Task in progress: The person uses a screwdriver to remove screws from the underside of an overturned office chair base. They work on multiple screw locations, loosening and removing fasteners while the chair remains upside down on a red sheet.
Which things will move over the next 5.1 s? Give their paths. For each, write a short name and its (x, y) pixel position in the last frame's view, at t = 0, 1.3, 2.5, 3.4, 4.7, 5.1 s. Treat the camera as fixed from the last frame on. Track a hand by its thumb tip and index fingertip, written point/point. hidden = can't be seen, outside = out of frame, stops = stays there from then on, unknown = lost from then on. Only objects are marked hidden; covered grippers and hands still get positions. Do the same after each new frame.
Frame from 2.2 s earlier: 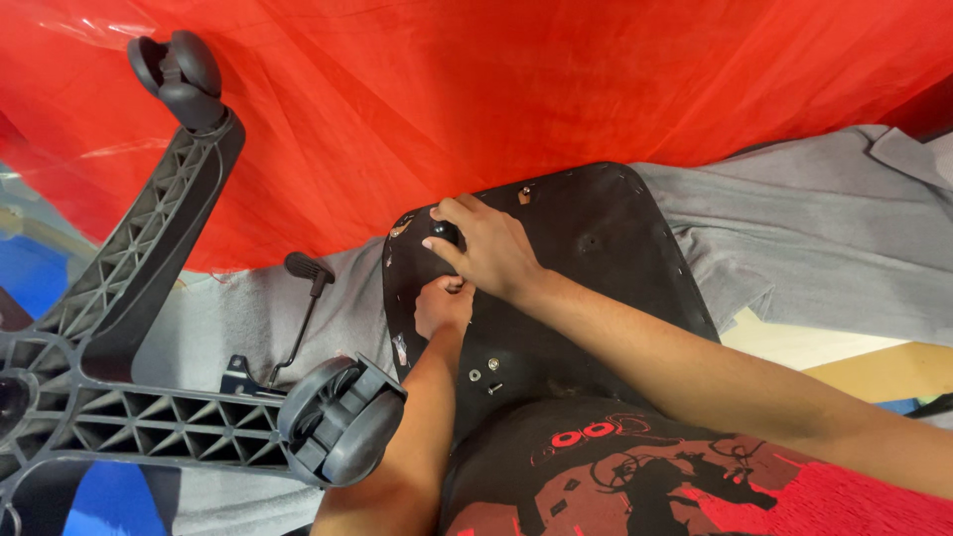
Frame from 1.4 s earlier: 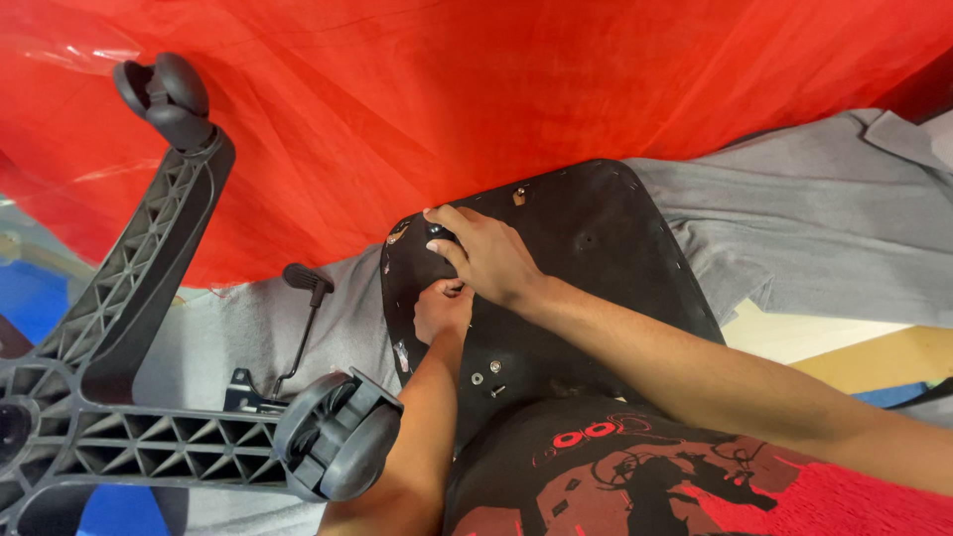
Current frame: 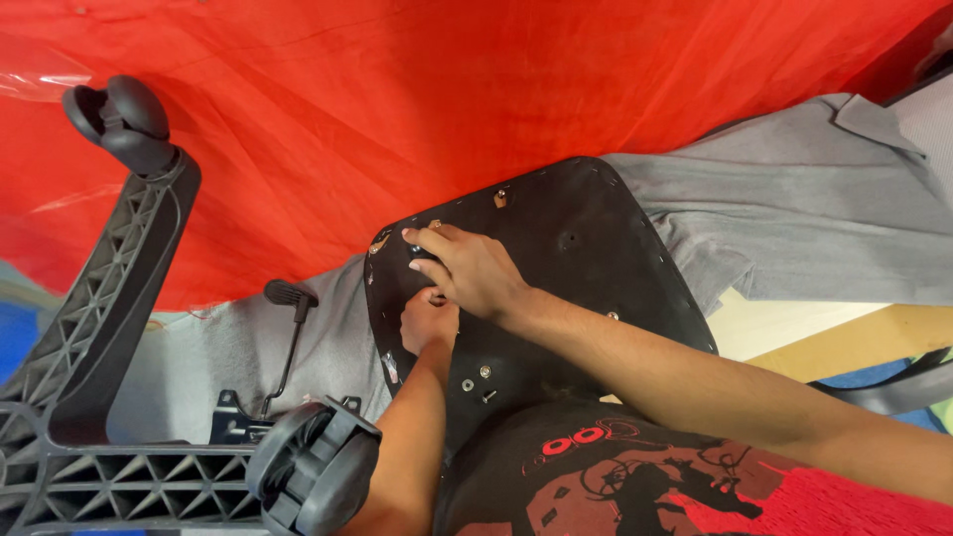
right hand: (415, 264)/(409, 231) (417, 260)/(413, 231) (407, 234)/(416, 219) (403, 241)/(407, 223) (402, 258)/(407, 230) (412, 250)/(418, 218)

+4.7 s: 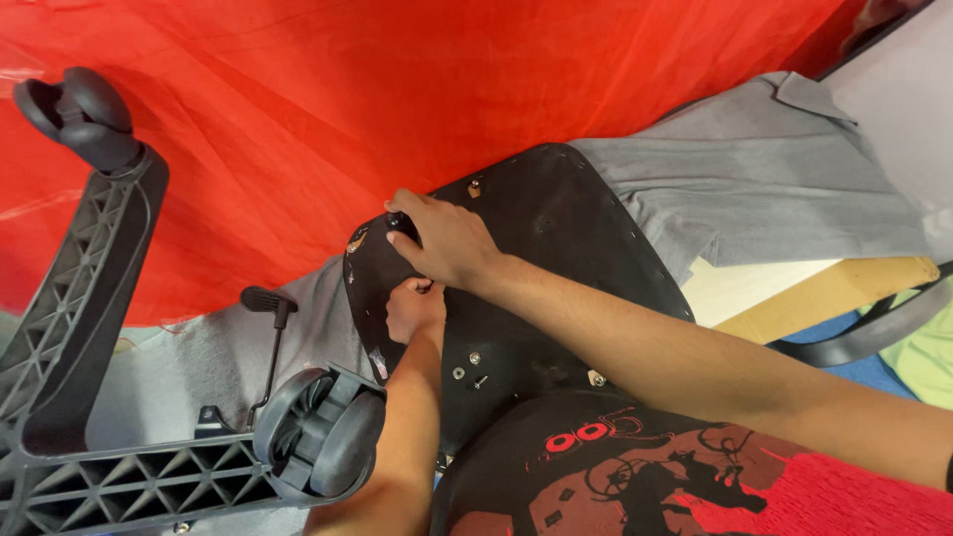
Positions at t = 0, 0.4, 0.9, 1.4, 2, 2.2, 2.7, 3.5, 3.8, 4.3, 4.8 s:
black-handled screwdriver: (404, 229) (417, 219) (412, 229) (408, 228) (409, 235) (412, 226) (412, 225) (412, 227) (411, 225) (421, 220) (422, 225)
right hand: (393, 236)/(397, 209) (403, 228)/(408, 197) (404, 234)/(397, 204) (401, 237)/(400, 206) (406, 240)/(393, 214) (410, 233)/(399, 205) (403, 235)/(408, 207) (405, 236)/(402, 208) (405, 236)/(400, 202) (410, 220)/(409, 190) (410, 221)/(410, 195)

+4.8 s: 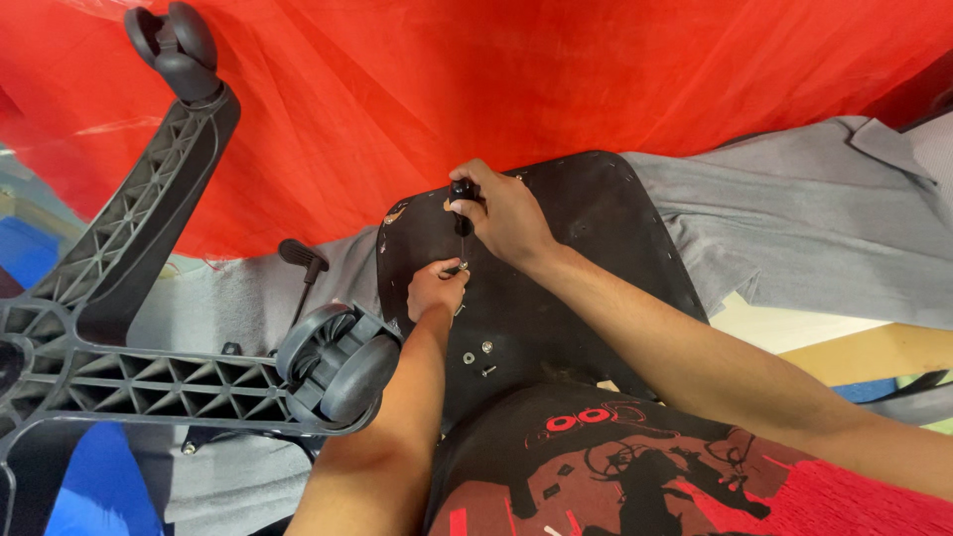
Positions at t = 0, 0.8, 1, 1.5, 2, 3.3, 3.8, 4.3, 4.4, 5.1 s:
black-handled screwdriver: (463, 210) (466, 202) (462, 201) (467, 205) (470, 238) (449, 234) (435, 242) (444, 242) (445, 241) (432, 251)
right hand: (452, 204)/(456, 179) (445, 189)/(459, 182) (444, 189)/(455, 187) (446, 191)/(452, 188) (453, 189)/(465, 195) (441, 229)/(442, 217) (431, 233)/(426, 230) (445, 235)/(437, 225) (444, 235)/(436, 226) (411, 269)/(429, 266)

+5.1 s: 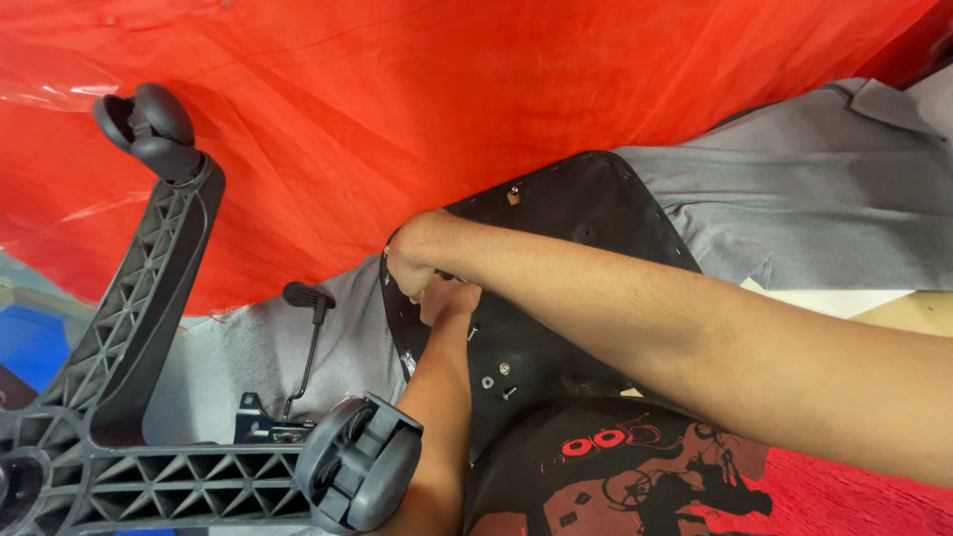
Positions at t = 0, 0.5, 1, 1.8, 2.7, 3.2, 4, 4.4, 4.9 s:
black-handled screwdriver: (442, 275) (440, 259) (444, 243) (442, 253) (465, 243) stops
left hand: (480, 275)/(452, 271) (472, 293)/(458, 290) (473, 292)/(464, 287) (478, 244)/(463, 243) (495, 246)/(480, 252) (489, 224)/(473, 226) (494, 220)/(466, 218) (496, 212)/(475, 209) (491, 246)/(482, 237)
right hand: (424, 297)/(441, 290) (377, 288)/(412, 295) (399, 203)/(418, 222) (394, 211)/(414, 237) (457, 260)/(421, 267) (429, 233)/(434, 223) (394, 211)/(436, 227) (404, 221)/(442, 220) (397, 274)/(423, 264)

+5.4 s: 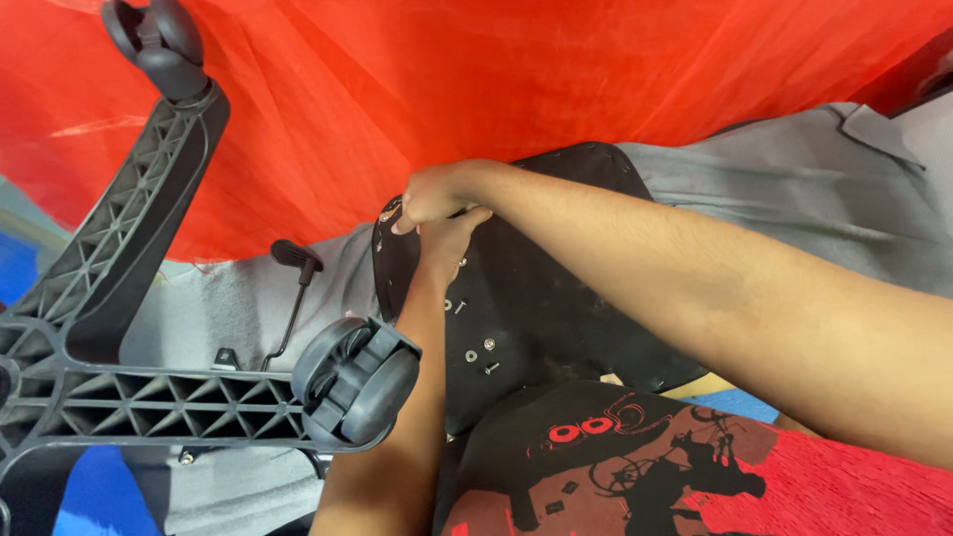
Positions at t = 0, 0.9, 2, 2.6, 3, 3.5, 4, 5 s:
black-handled screwdriver: (456, 214) hidden hidden (481, 223) (471, 215) (579, 193) (550, 299) (605, 290)
left hand: (492, 207)/(479, 188) (467, 189)/(454, 180) (465, 176)/(455, 165) (510, 222)/(484, 193) (476, 264)/(470, 259) (474, 265)/(467, 247) (488, 295)/(479, 272) (506, 324)/(493, 324)
right hand: (400, 234)/(417, 226) (405, 197)/(415, 195) (391, 186)/(429, 188) (433, 159)/(447, 167) (448, 184)/(449, 197) (594, 128)/(565, 179) (544, 327)/(550, 299) (595, 312)/(612, 288)

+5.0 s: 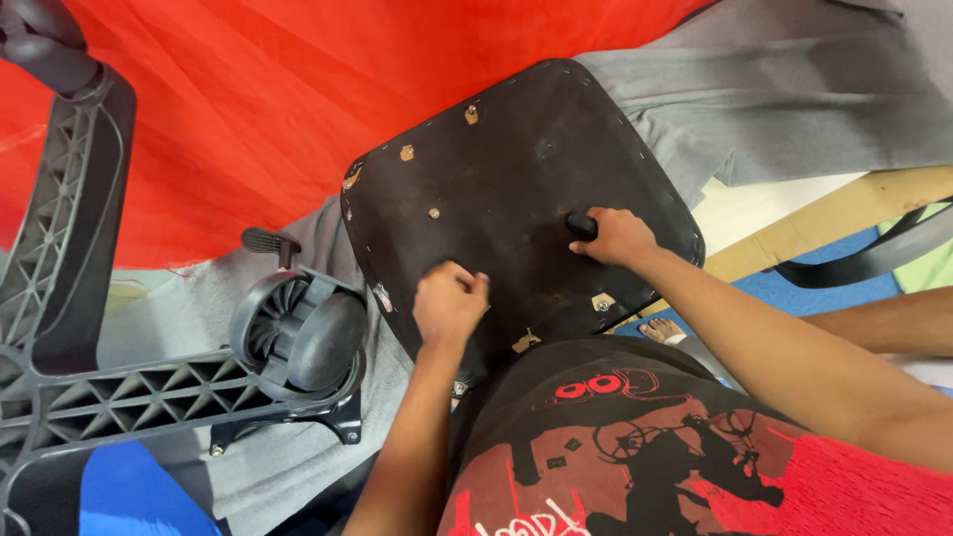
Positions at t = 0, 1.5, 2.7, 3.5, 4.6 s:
dark metal screw: (477, 310) (477, 310) (483, 249) hidden (477, 269)
left hand: (483, 281)/(470, 284) (447, 252)/(440, 251) (487, 268)/(465, 256) (489, 284)/(487, 276) (477, 288)/(472, 291)

